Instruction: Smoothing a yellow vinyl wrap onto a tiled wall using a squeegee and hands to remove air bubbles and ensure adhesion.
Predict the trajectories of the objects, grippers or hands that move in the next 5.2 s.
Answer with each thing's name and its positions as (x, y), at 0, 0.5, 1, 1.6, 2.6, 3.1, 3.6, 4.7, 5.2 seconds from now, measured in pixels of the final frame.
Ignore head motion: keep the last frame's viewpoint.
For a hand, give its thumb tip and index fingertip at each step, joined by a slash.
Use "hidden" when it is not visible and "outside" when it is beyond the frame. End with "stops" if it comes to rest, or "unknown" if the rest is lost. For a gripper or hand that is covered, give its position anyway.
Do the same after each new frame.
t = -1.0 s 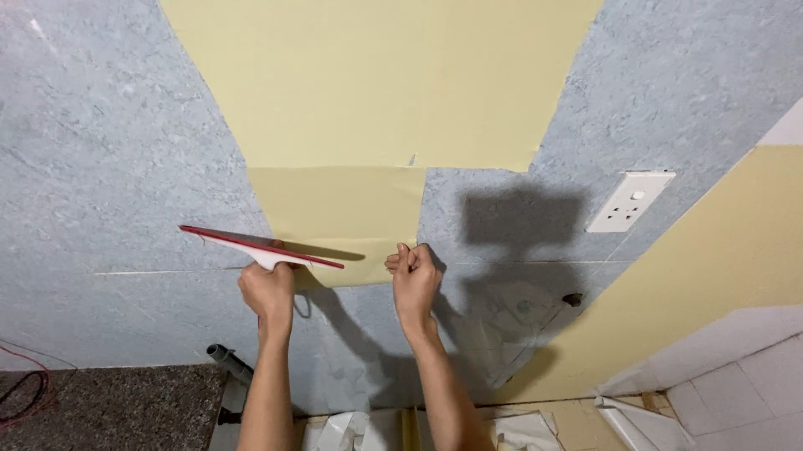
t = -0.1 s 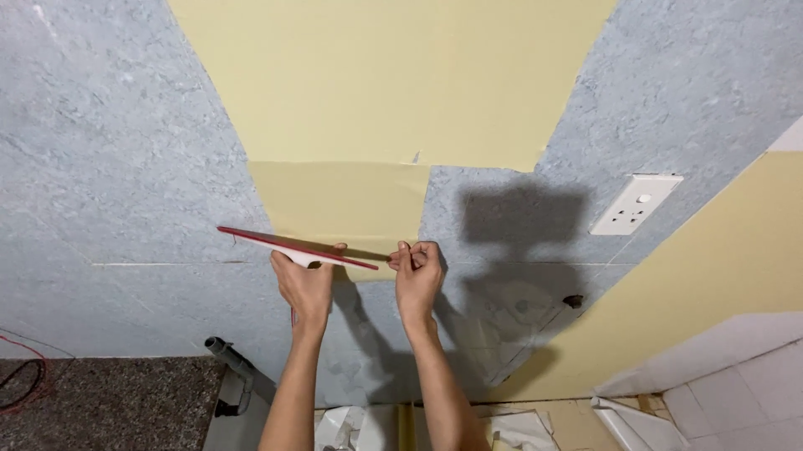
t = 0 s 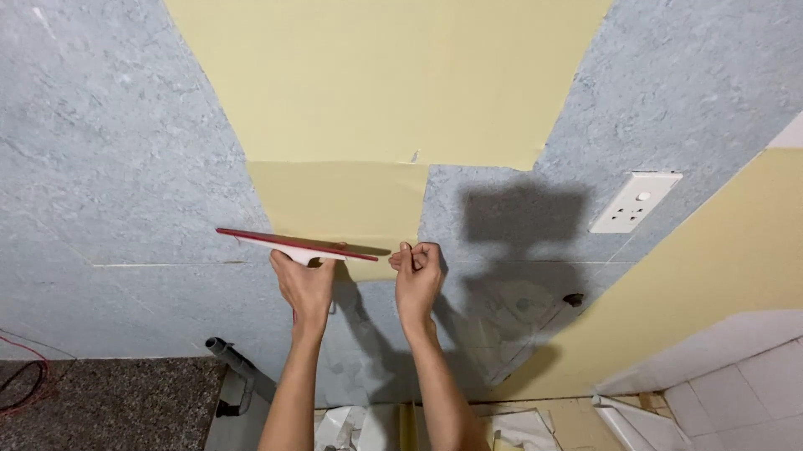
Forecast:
red and white squeegee: (300, 253) (306, 248) (304, 255) (357, 246) (385, 303) (385, 263) (437, 265) (372, 273) (361, 275)
left hand: (340, 247)/(294, 250) (325, 263)/(297, 258) (319, 260)/(297, 253) (342, 242)/(312, 253) (344, 243)/(303, 258) (346, 245)/(302, 260) (346, 245)/(303, 260) (291, 261)/(297, 257) (291, 253)/(268, 259)
right hand: (403, 245)/(408, 253) (320, 271)/(333, 247) (315, 261)/(311, 250) (397, 270)/(381, 256) (391, 318)/(388, 299) (381, 269)/(389, 274) (438, 275)/(442, 273) (373, 274)/(389, 288) (358, 279)/(367, 283)

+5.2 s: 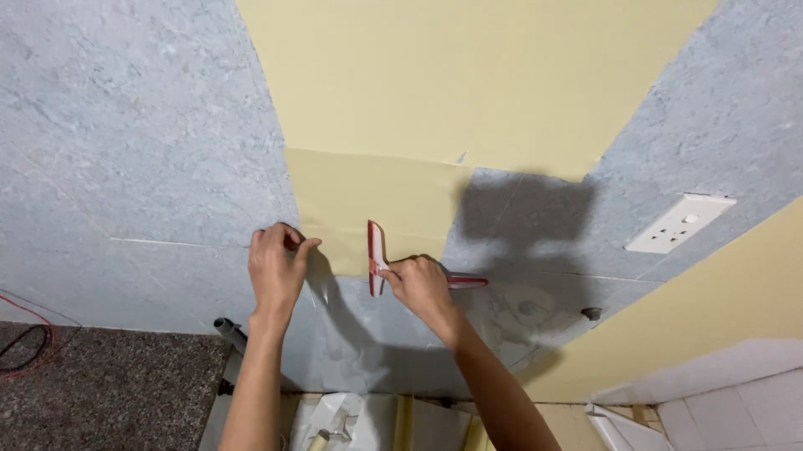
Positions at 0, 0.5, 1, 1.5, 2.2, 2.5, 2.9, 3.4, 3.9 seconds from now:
red and white squeegee: (385, 269) (370, 267) (358, 265) (344, 265) (327, 263) (320, 263) (347, 280) (377, 273) (453, 276)
left hand: (319, 242)/(296, 247) (308, 240)/(289, 244) (287, 234)/(287, 245) (280, 217)/(267, 231) (277, 218)/(267, 232) (276, 217)/(266, 231) (279, 218)/(267, 231) (323, 255)/(284, 238) (325, 253)/(284, 238)
right hand: (383, 273)/(391, 278) (369, 270)/(376, 274) (357, 269)/(364, 267) (346, 268)/(352, 269) (328, 265)/(338, 277) (322, 264)/(334, 279) (348, 286)/(357, 295) (378, 272)/(393, 289) (453, 280)/(460, 288)

